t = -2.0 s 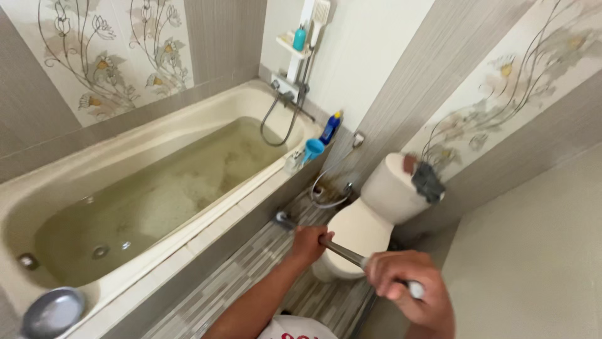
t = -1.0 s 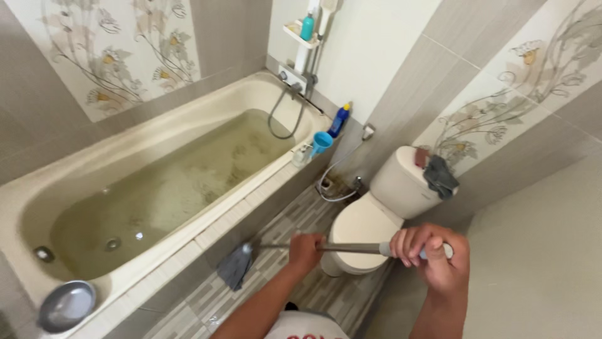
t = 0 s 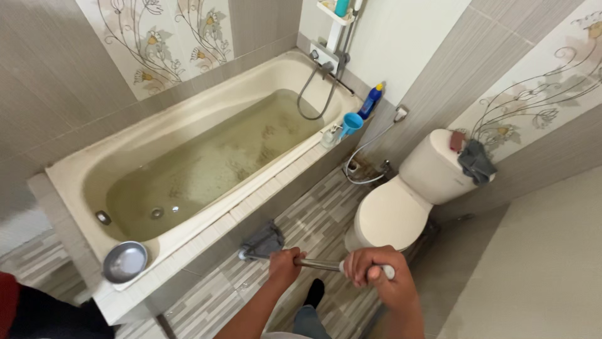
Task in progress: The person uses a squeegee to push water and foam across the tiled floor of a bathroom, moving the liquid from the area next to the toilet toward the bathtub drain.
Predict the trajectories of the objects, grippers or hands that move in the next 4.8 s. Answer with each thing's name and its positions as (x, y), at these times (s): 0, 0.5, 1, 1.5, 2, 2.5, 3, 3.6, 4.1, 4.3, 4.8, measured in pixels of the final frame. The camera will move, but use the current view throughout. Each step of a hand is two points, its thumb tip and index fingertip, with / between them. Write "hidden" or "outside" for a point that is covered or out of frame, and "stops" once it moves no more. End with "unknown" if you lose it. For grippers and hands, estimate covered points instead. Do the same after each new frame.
grey mop with metal handle: (305, 263) (374, 236) (345, 256) (322, 256) (375, 233) (312, 254) (346, 244) (327, 255) (304, 264) (345, 255) (364, 250)
left hand: (304, 254)/(296, 263) (366, 225)/(356, 235) (342, 247)/(332, 254) (319, 249)/(314, 260) (371, 225)/(356, 236) (310, 250)/(301, 261) (341, 239)/(339, 245) (326, 247)/(319, 257) (299, 262)/(302, 265) (341, 251)/(337, 256) (359, 251)/(352, 253)
right hand: (377, 267)/(363, 280) (487, 262)/(469, 277) (396, 283)/(402, 297) (415, 255)/(409, 255) (447, 263)/(443, 272) (391, 265)/(381, 277) (457, 249)/(436, 262) (397, 270)/(392, 283) (401, 247)/(389, 264) (467, 252)/(443, 272) (448, 287)/(437, 289)

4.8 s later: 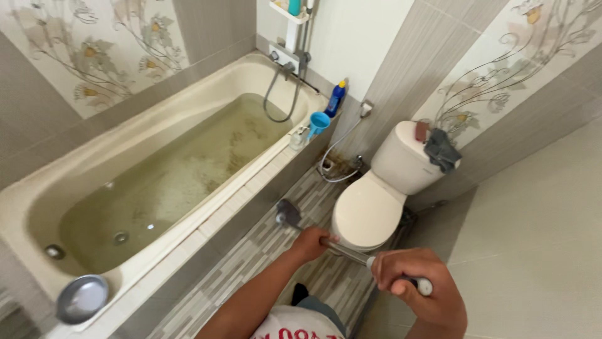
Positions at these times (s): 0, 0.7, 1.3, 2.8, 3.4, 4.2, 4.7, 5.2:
grey mop with metal handle: (331, 246) (286, 256) (324, 242) (304, 246) (293, 248) (294, 261) (278, 259) (336, 226)
left hand: (335, 243)/(329, 245) (289, 247)/(285, 250) (328, 227)/(318, 234) (308, 238)/(307, 241) (297, 239)/(300, 240) (305, 244)/(291, 256) (289, 244)/(279, 260) (345, 213)/(330, 225)
right hand: (396, 289)/(391, 288) (379, 245)/(357, 256) (350, 285)/(356, 283) (342, 266)/(339, 273) (387, 231)/(371, 251) (327, 281)/(336, 292) (352, 240)/(341, 259) (388, 263)/(389, 272)

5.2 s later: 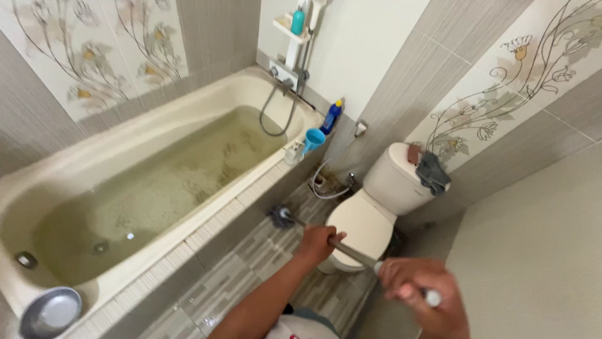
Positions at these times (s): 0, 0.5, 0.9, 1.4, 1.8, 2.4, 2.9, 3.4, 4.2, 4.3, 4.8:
grey mop with metal handle: (339, 246) (276, 291) (304, 273) (349, 256) (280, 303) (325, 260) (311, 261) (288, 280) (318, 255) (301, 269) (281, 292)
left hand: (344, 233)/(328, 244) (281, 277)/(269, 290) (302, 264)/(300, 267) (351, 240)/(336, 249) (280, 286)/(275, 294) (330, 247)/(323, 256) (310, 260)/(310, 259) (293, 267)/(285, 277) (313, 264)/(309, 259) (299, 277)/(295, 272) (279, 294)/(280, 291)
right hand: (401, 288)/(398, 297) (343, 293)/(335, 307) (415, 268)/(394, 283) (416, 294)/(412, 303) (344, 315)/(337, 333) (425, 299)/(407, 308) (359, 279)/(351, 283) (375, 285)/(358, 293) (375, 253)/(367, 267) (366, 261)/(360, 277) (361, 261)/(356, 282)

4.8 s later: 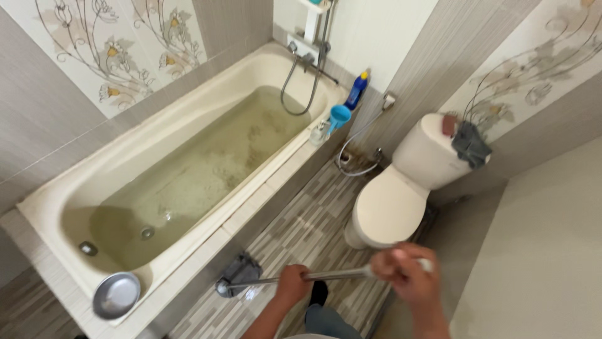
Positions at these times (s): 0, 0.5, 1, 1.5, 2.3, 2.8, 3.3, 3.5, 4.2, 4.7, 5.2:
grey mop with metal handle: (312, 277) (379, 234) (317, 280) (346, 265) (327, 275) (343, 271) (370, 251) (347, 268) (373, 262) (370, 254) (295, 295)
left hand: (309, 277)/(310, 274) (381, 225)/(370, 232) (315, 280)/(318, 276) (343, 266)/(343, 260) (325, 271)/(321, 272) (339, 270)/(339, 266) (370, 246)/(360, 249) (345, 267)/(338, 267) (368, 260)/(360, 261) (365, 250)/(358, 251) (299, 288)/(290, 296)
right hand: (401, 251)/(395, 273) (482, 265)/(466, 275) (395, 298)/(385, 312) (473, 268)/(457, 277) (409, 298)/(399, 311) (475, 266)/(453, 282) (437, 272)/(428, 282) (430, 287)/(415, 296) (518, 275)/(491, 290) (450, 264)/(435, 276) (382, 272)/(369, 287)

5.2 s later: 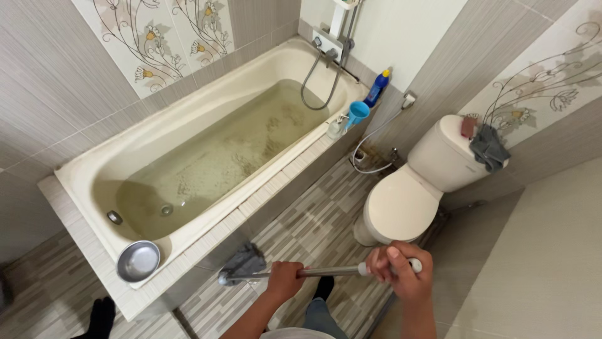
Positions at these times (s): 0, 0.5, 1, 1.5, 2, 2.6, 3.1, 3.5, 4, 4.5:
grey mop with metal handle: (307, 273) (385, 232) (357, 246) (303, 274) (393, 231) (330, 268) (359, 253) (397, 229) (331, 265) (362, 257)
left hand: (308, 272)/(299, 279) (380, 231)/(370, 241) (351, 250)/(354, 245) (301, 274)/(300, 275) (391, 226)/(380, 234) (324, 270)/(324, 266) (351, 256)/(350, 253) (396, 225)/(384, 230) (322, 267)/(323, 266) (356, 260)/(356, 254)
right hand: (396, 249)/(382, 262) (505, 247)/(486, 263) (443, 257)/(426, 264) (393, 248)/(380, 263) (514, 243)/(493, 251) (411, 274)/(396, 281) (490, 254)/(471, 260) (464, 243)/(453, 247) (412, 264)/(398, 263) (496, 255)/(472, 255)

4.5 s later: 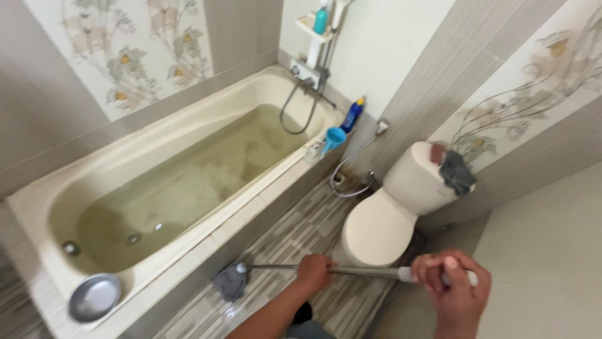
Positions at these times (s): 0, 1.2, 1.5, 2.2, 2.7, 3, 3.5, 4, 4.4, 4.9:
grey mop with metal handle: (336, 270) (308, 278) (368, 255) (298, 275) (338, 262) (374, 235) (321, 273) (323, 278) (379, 252) (315, 283)
left hand: (333, 274)/(333, 269) (305, 281)/(304, 280) (366, 255)/(356, 259) (300, 277)/(295, 278) (335, 269)/(335, 264) (374, 234)/(361, 241) (319, 276)/(318, 275) (318, 280)/(312, 280) (373, 250)/(364, 254) (314, 287)/(305, 287)
right hand: (451, 262)/(431, 263) (404, 256)/(386, 261) (492, 261)/(465, 269) (368, 263)/(351, 264) (448, 249)/(427, 246) (451, 241)/(435, 241) (402, 273)/(384, 270) (424, 258)/(404, 258) (460, 263)/(444, 260) (395, 274)/(380, 265)

